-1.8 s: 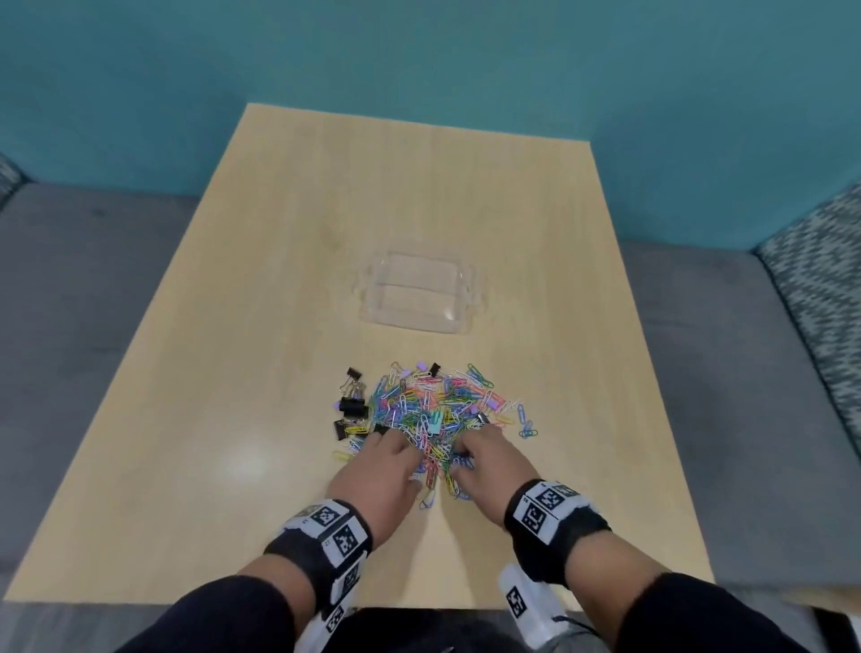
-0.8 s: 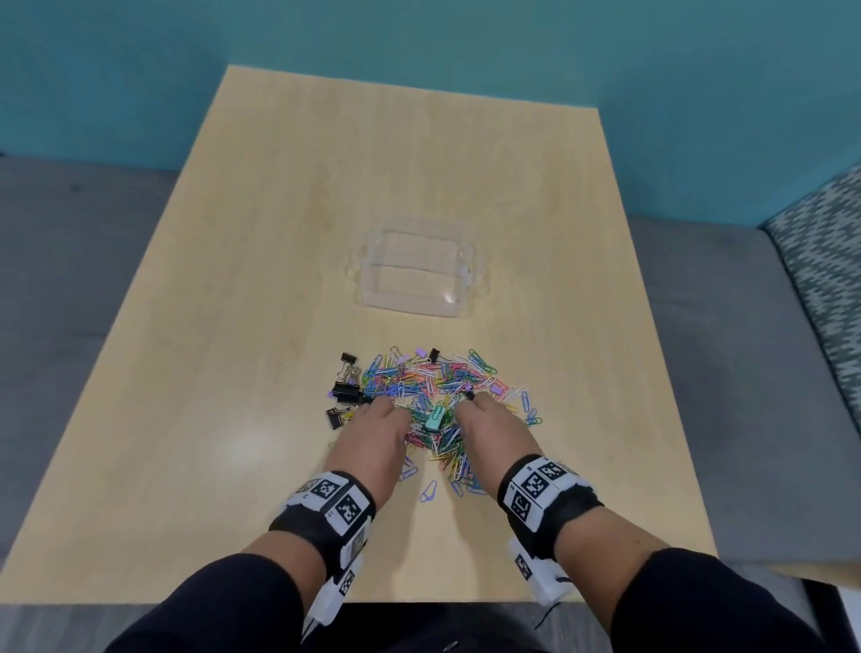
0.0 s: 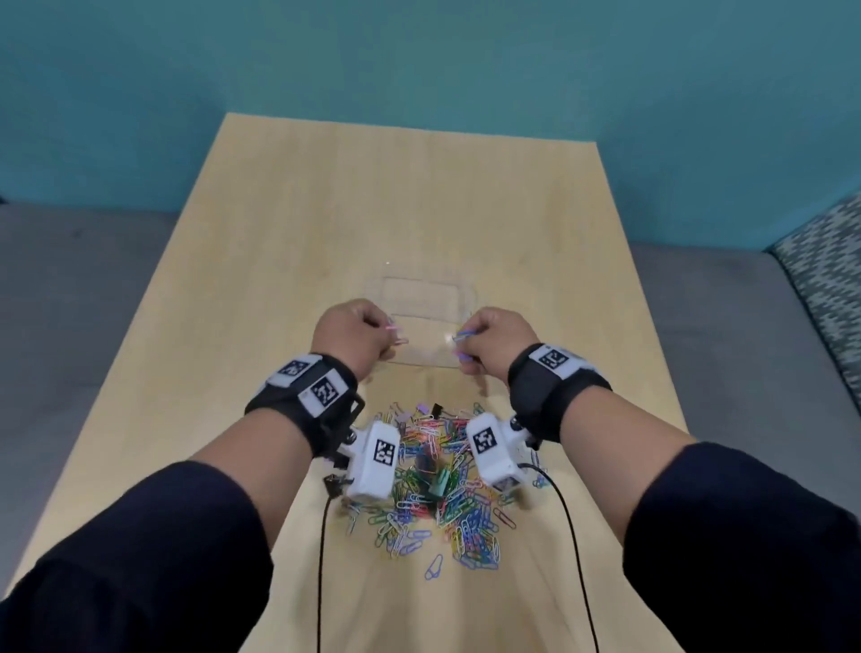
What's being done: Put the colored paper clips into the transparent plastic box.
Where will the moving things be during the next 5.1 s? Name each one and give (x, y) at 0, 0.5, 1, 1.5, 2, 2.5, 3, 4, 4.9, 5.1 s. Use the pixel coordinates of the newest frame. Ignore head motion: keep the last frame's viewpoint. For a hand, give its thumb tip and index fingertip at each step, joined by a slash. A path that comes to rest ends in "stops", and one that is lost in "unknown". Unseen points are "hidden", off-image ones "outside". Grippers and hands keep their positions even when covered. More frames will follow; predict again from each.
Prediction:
pile of colored paper clips: (437, 495) (437, 495) (435, 471) (433, 463) (437, 481) (437, 481) (437, 481) (431, 460) (435, 482) (435, 482)
small bunch of colored paper clips: (398, 337) (411, 354) (411, 354) (411, 354) (411, 354) hidden hidden hidden hidden hidden
small bunch of colored paper clips: (463, 339) (429, 356) (429, 356) (429, 356) (429, 356) hidden hidden hidden hidden hidden
left hand: (395, 333)/(391, 335) (369, 490)/(376, 472) (424, 562)/(410, 492) (401, 524)/(404, 516) (401, 491)/(404, 499) (396, 329)/(398, 328) (389, 480)/(387, 458) (404, 501)/(404, 499) (393, 319)/(398, 315) (386, 319)/(387, 306)
right hand: (466, 352)/(466, 341) (530, 448)/(528, 425) (457, 554)/(476, 476) (475, 512)/(460, 490) (479, 494)/(475, 500) (458, 332)/(457, 328) (505, 463)/(501, 434) (473, 507)/(470, 504) (455, 322)/(456, 313) (456, 323)/(454, 314)

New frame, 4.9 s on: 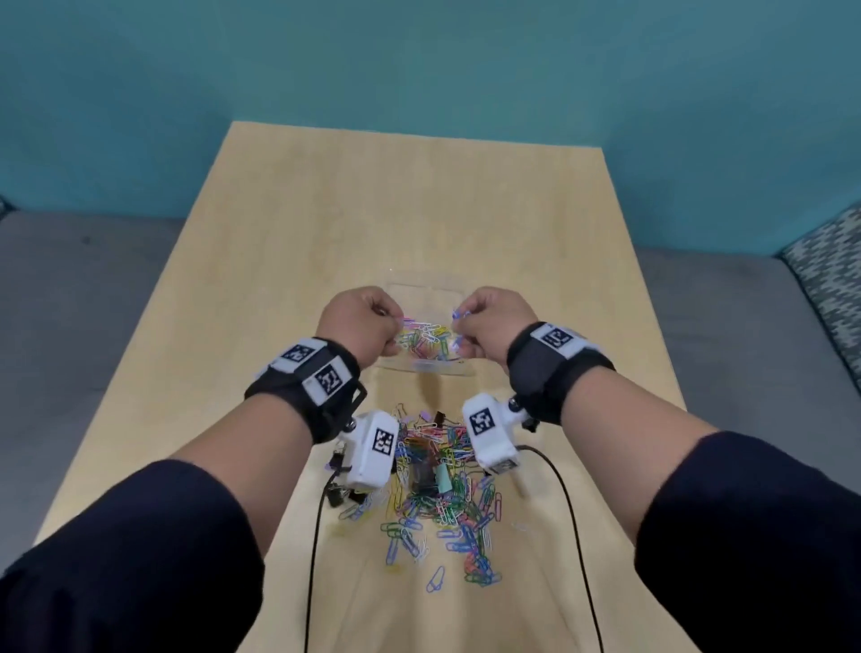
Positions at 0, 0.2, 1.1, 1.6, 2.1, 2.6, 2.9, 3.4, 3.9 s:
pile of colored paper clips: (436, 495) (436, 495) (432, 468) (432, 470) (435, 490) (435, 490) (435, 490) (435, 490) (432, 499)
left hand: (395, 327)/(400, 322) (388, 326)/(389, 313) (430, 525)/(417, 472) (394, 562)/(424, 526) (396, 512)/(410, 514) (392, 343)/(399, 333) (389, 364)/(389, 344) (422, 616)/(410, 543) (405, 618)/(399, 550)
right hand: (458, 330)/(459, 321) (459, 331)/(457, 322) (449, 528)/(455, 476) (481, 518)/(465, 509) (480, 506)/(476, 504) (472, 344)/(472, 337) (491, 358)/(488, 345) (502, 529)/(504, 464) (532, 554)/(508, 501)

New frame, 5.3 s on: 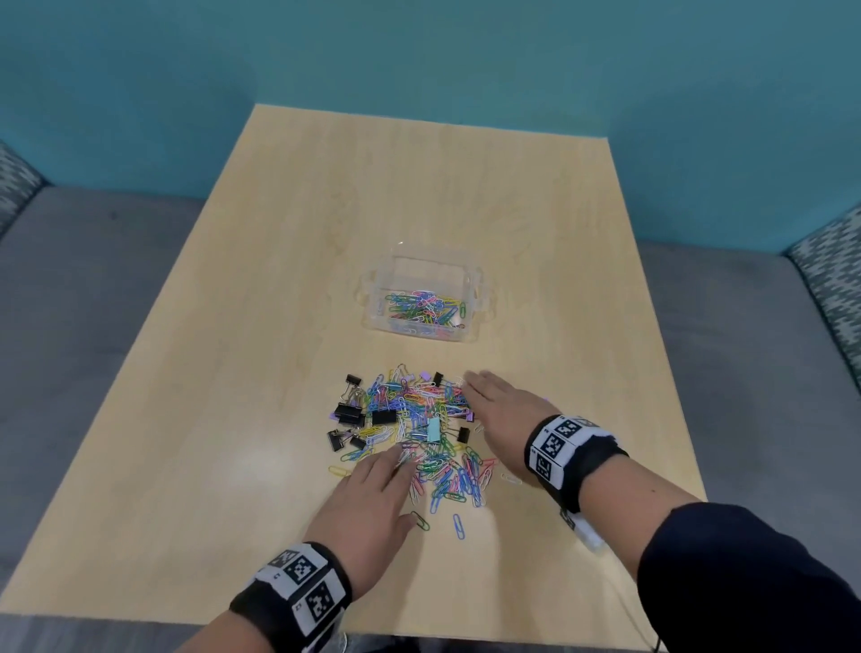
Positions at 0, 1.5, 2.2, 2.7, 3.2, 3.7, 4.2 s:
pile of colored paper clips: (422, 431) (423, 421) (425, 429) (425, 429) (418, 429) (418, 406) (421, 419)
left hand: (409, 531)/(410, 471) (400, 472)/(408, 474) (399, 313)/(399, 310) (359, 335)/(363, 330) (405, 555)/(402, 503) (407, 480)/(419, 464) (391, 471)/(398, 474)
right hand: (500, 420)/(466, 378) (473, 465)/(464, 468) (471, 318)/(468, 311) (486, 355)/(479, 347) (458, 538)/(453, 478) (445, 476)/(437, 458) (467, 463)/(457, 467)

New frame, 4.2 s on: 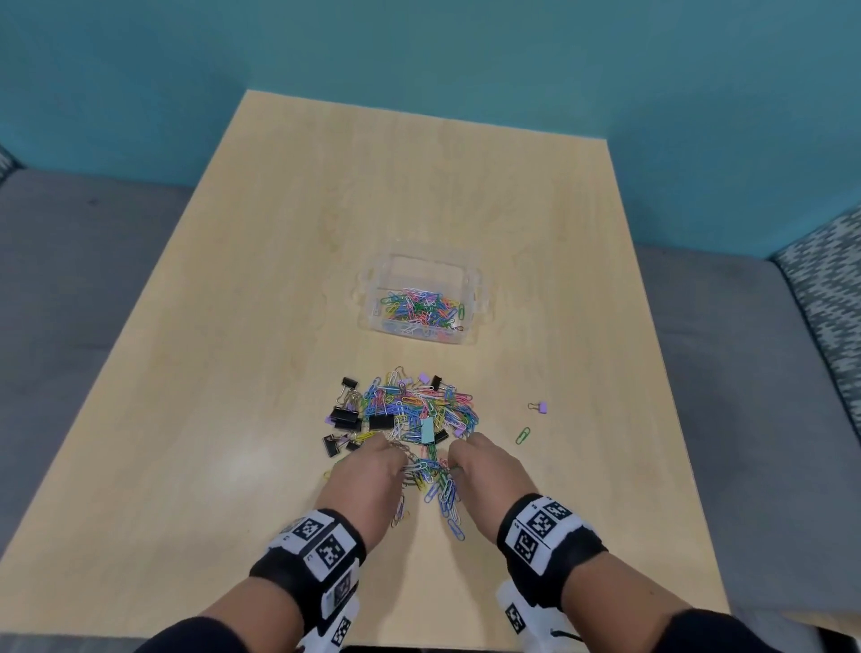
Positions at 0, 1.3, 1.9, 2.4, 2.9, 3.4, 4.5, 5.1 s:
pile of colored paper clips: (420, 424) (420, 433) (417, 433) (416, 437) (414, 437) (417, 446) (408, 413) (413, 432)
left hand: (389, 476)/(396, 480) (365, 365)/(373, 345) (408, 553)/(403, 493) (401, 552)/(398, 492) (416, 538)/(406, 491) (375, 534)/(372, 493) (394, 488)/(409, 478) (400, 472)/(396, 473)
right hand: (467, 469)/(457, 474) (487, 370)/(477, 359) (493, 448)/(463, 400) (504, 455)/(480, 430) (504, 487)/(467, 446) (498, 515)/(482, 464) (442, 486)/(432, 474) (450, 472)/(456, 476)

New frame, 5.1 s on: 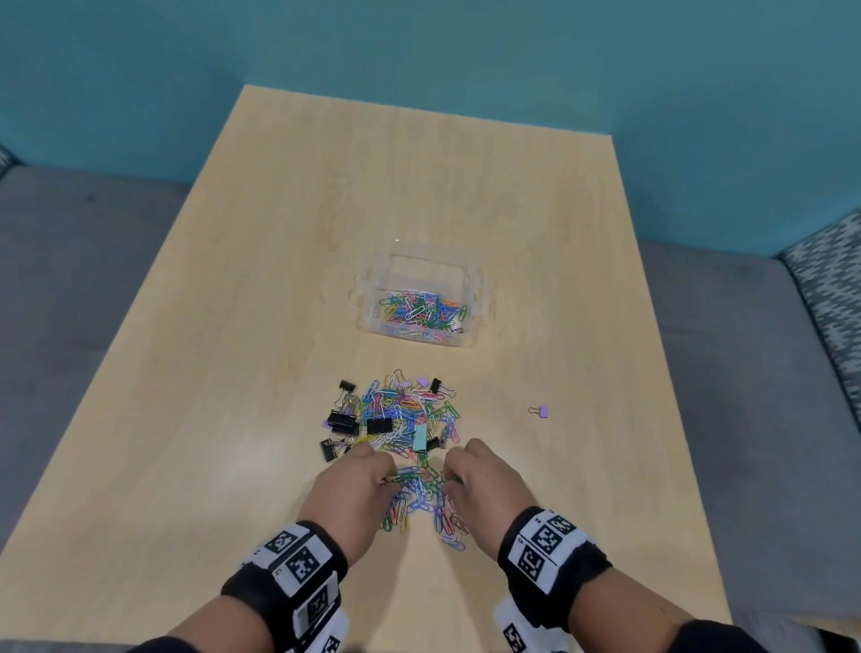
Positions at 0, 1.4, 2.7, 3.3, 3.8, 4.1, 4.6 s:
pile of colored paper clips: (410, 438) (407, 422) (412, 438) (412, 438) (404, 420) stops
left hand: (397, 478)/(393, 479) (408, 511)/(416, 463) (391, 326)/(390, 329) (381, 476)/(388, 441) (406, 523)/(415, 469) (386, 513)/(397, 500) (382, 498)/(388, 493)
right hand: (448, 478)/(454, 482) (431, 508)/(425, 459) (453, 328)/(459, 322) (484, 479)/(474, 419) (426, 503)/(427, 454) (449, 492)/(428, 478) (448, 472)/(444, 477)

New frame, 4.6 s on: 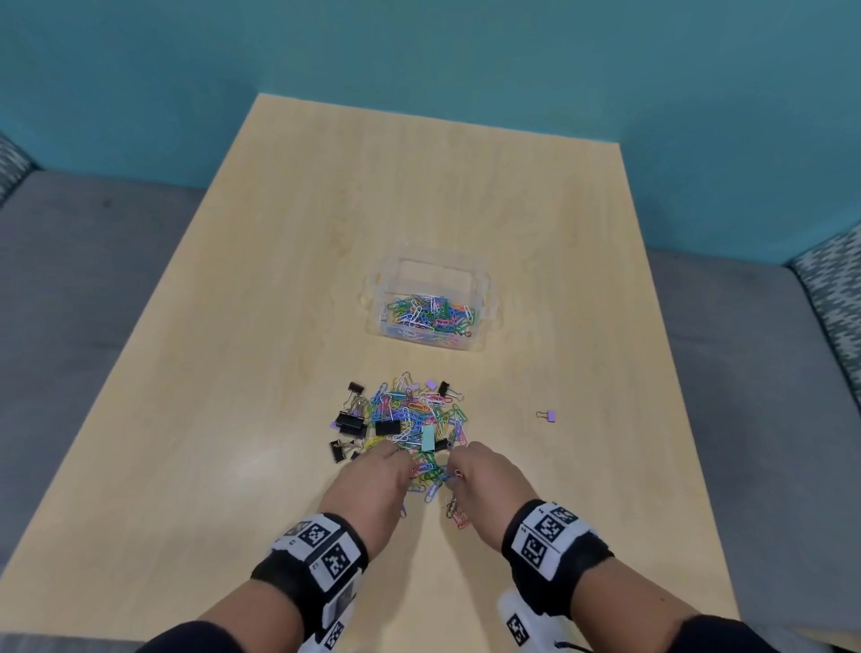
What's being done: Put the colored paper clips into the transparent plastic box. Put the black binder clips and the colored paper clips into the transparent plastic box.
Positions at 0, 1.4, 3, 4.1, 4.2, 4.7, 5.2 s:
small black binder clip: (441, 444) (441, 444) hidden (442, 447) (441, 444) (453, 453) (489, 452)
small black binder clip: (338, 451) (338, 451) hidden (333, 455) (328, 456) (309, 455) (284, 457)

